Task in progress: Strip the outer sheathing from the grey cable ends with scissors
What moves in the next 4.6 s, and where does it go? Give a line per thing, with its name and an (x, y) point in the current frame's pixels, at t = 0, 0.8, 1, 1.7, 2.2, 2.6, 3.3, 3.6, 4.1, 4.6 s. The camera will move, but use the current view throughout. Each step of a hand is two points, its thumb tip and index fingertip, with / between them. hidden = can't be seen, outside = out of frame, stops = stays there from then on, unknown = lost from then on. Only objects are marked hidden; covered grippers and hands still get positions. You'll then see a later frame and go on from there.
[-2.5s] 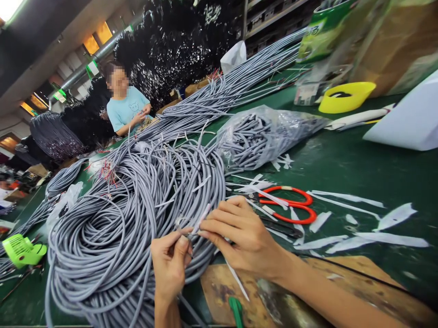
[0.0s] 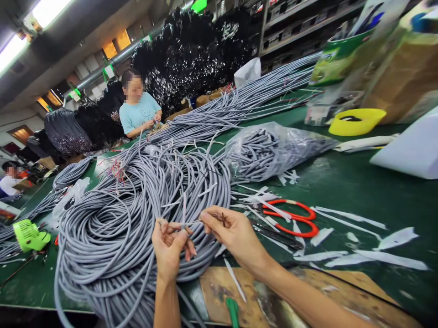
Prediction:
grey cable: (182, 226) (188, 225) (193, 221) (192, 235) (183, 235) (175, 228) (187, 234) (197, 229) (197, 237) (201, 234)
thin dark pick tool: (220, 219) (221, 219) (221, 219) (217, 241) (208, 235) (209, 232) (228, 228) (239, 226) (249, 223) hidden
left hand: (185, 229)/(167, 233) (198, 230)/(174, 215) (198, 228)/(189, 217) (186, 224)/(192, 237) (166, 225)/(171, 234) (159, 226)/(166, 220) (189, 234)/(197, 240) (195, 224)/(203, 233) (199, 238)/(199, 245) (194, 237)/(203, 239)
right hand: (197, 213)/(201, 224) (194, 225)/(187, 225) (202, 212)/(199, 217) (202, 224)/(196, 220) (197, 232)/(196, 245) (194, 226)/(195, 237) (226, 195)/(219, 203) (211, 227)/(210, 228) (222, 211)/(220, 219) (219, 228)/(216, 237)

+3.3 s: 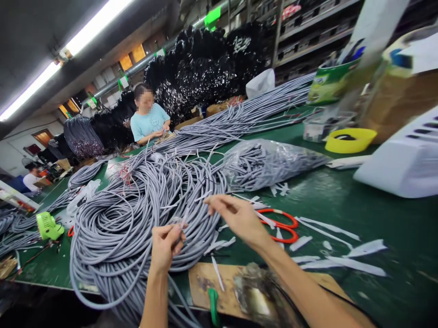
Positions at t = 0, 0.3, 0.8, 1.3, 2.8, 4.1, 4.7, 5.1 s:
grey cable: (178, 227) (186, 224) (186, 230) (190, 229) (190, 230) (183, 223) (180, 226) (175, 226)
thin dark pick tool: (211, 225) (218, 223) (225, 221) hidden hidden (203, 225) (206, 225) (234, 215)
left hand: (178, 226)/(186, 233) (185, 219)/(193, 229) (189, 232)/(189, 238) (185, 232)/(192, 234) (186, 232)/(191, 231) (182, 222)/(184, 220) (183, 225)/(170, 228) (182, 223)/(166, 225)
right hand: (210, 198)/(207, 206) (195, 222)/(196, 224) (205, 210)/(205, 217) (202, 223)/(201, 231) (199, 226)/(200, 234) (188, 222)/(192, 229) (189, 219)/(192, 226) (212, 206)/(210, 210)

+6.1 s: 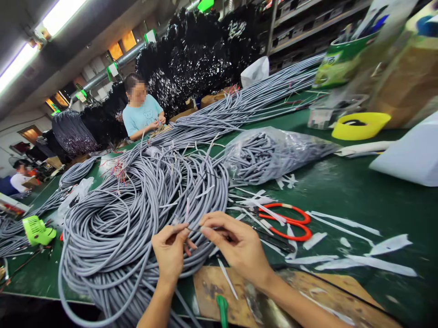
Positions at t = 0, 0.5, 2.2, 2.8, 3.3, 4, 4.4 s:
grey cable: (185, 229) (186, 233) (195, 237) (201, 234) (200, 234) (206, 234) (201, 225)
thin dark pick tool: (220, 234) (209, 241) hidden hidden (228, 229) (230, 237) (231, 242)
left hand: (187, 227)/(188, 228) (184, 222)/(182, 233) (202, 233)/(209, 232) (199, 232)/(212, 240) (197, 231)/(208, 232) (201, 234)/(213, 236) (200, 223)/(209, 227)
right hand: (204, 228)/(202, 235) (196, 231)/(189, 240) (210, 230)/(214, 237) (208, 223)/(208, 227) (202, 220)/(216, 232) (206, 221)/(222, 236) (211, 225)/(211, 241)

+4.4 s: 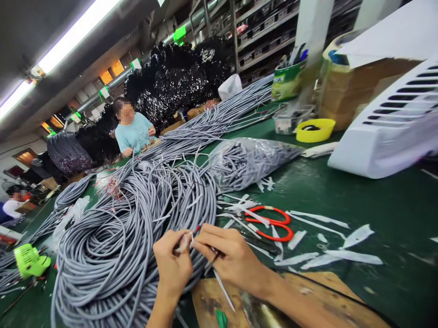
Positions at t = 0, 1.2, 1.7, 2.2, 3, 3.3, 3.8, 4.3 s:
grey cable: (188, 237) (185, 235) (170, 234) (184, 234) (173, 235) (173, 233) (173, 236) (173, 237)
small black snips: (261, 244) (261, 244) (261, 244) (261, 244) (243, 235) (250, 229) (184, 229) (182, 231)
thin dark pick tool: (216, 251) (219, 261) hidden hidden hidden hidden (245, 254) (245, 254)
left hand: (188, 235)/(197, 239) (183, 234)/(192, 238) (169, 230)/(172, 223) (184, 235)/(189, 228) (175, 236)/(177, 233) (174, 237)/(177, 233) (172, 235)/(180, 249) (174, 235)/(179, 247)
right hand: (195, 236)/(199, 252) (197, 235)/(197, 245) (185, 241)/(198, 259) (256, 215)/(256, 225) (245, 236)/(241, 242) (253, 234)/(249, 241) (182, 232)/(184, 227) (183, 233)/(184, 231)

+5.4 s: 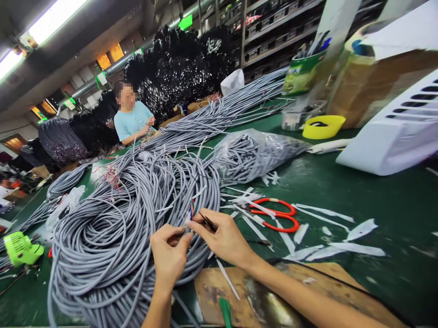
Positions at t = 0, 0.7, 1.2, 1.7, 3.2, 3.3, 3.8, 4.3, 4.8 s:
grey cable: (186, 227) (176, 224) (179, 239) (190, 231) (182, 230) (183, 229) (181, 230) (183, 231) (185, 231)
red-handled scissors: (267, 212) (267, 212) (267, 212) (267, 212) (277, 186) (284, 182) (217, 217) (218, 221) (209, 231)
small black snips: (208, 222) (204, 232) (213, 231) (222, 230) (237, 252) stops
left hand: (191, 233)/(192, 233) (185, 220)/(191, 230) (174, 224)/(180, 233) (200, 244)/(194, 227) (183, 234)/(185, 228) (184, 234)/(185, 228) (183, 235)/(185, 229) (183, 233)/(188, 231) (188, 231)/(195, 235)

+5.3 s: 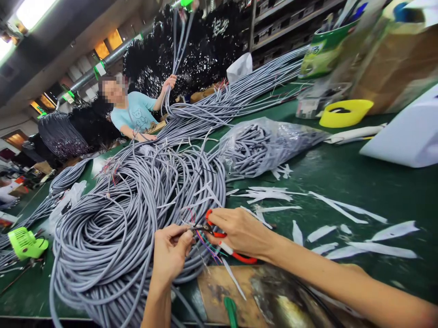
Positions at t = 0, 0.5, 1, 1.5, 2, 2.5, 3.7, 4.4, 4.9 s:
grey cable: (190, 231) outside (162, 296) (129, 276) (118, 320) outside hidden hidden hidden
grey cable: hidden hidden hidden hidden hidden hidden (160, 213) (178, 219) (196, 222)
red-handled scissors: (218, 233) (240, 212) (278, 212) (292, 211) (292, 211) (292, 211) (292, 211) (292, 211) (279, 204)
left hand: (195, 229)/(201, 240) outside/(223, 317) unknown
right hand: (207, 227)/(212, 232) (230, 203)/(238, 210) (265, 197)/(273, 209) (233, 240)/(240, 249) (231, 242)/(240, 253) (233, 247)/(240, 254) (239, 232)/(241, 242) (247, 223)/(246, 228) (293, 216)/(283, 217)

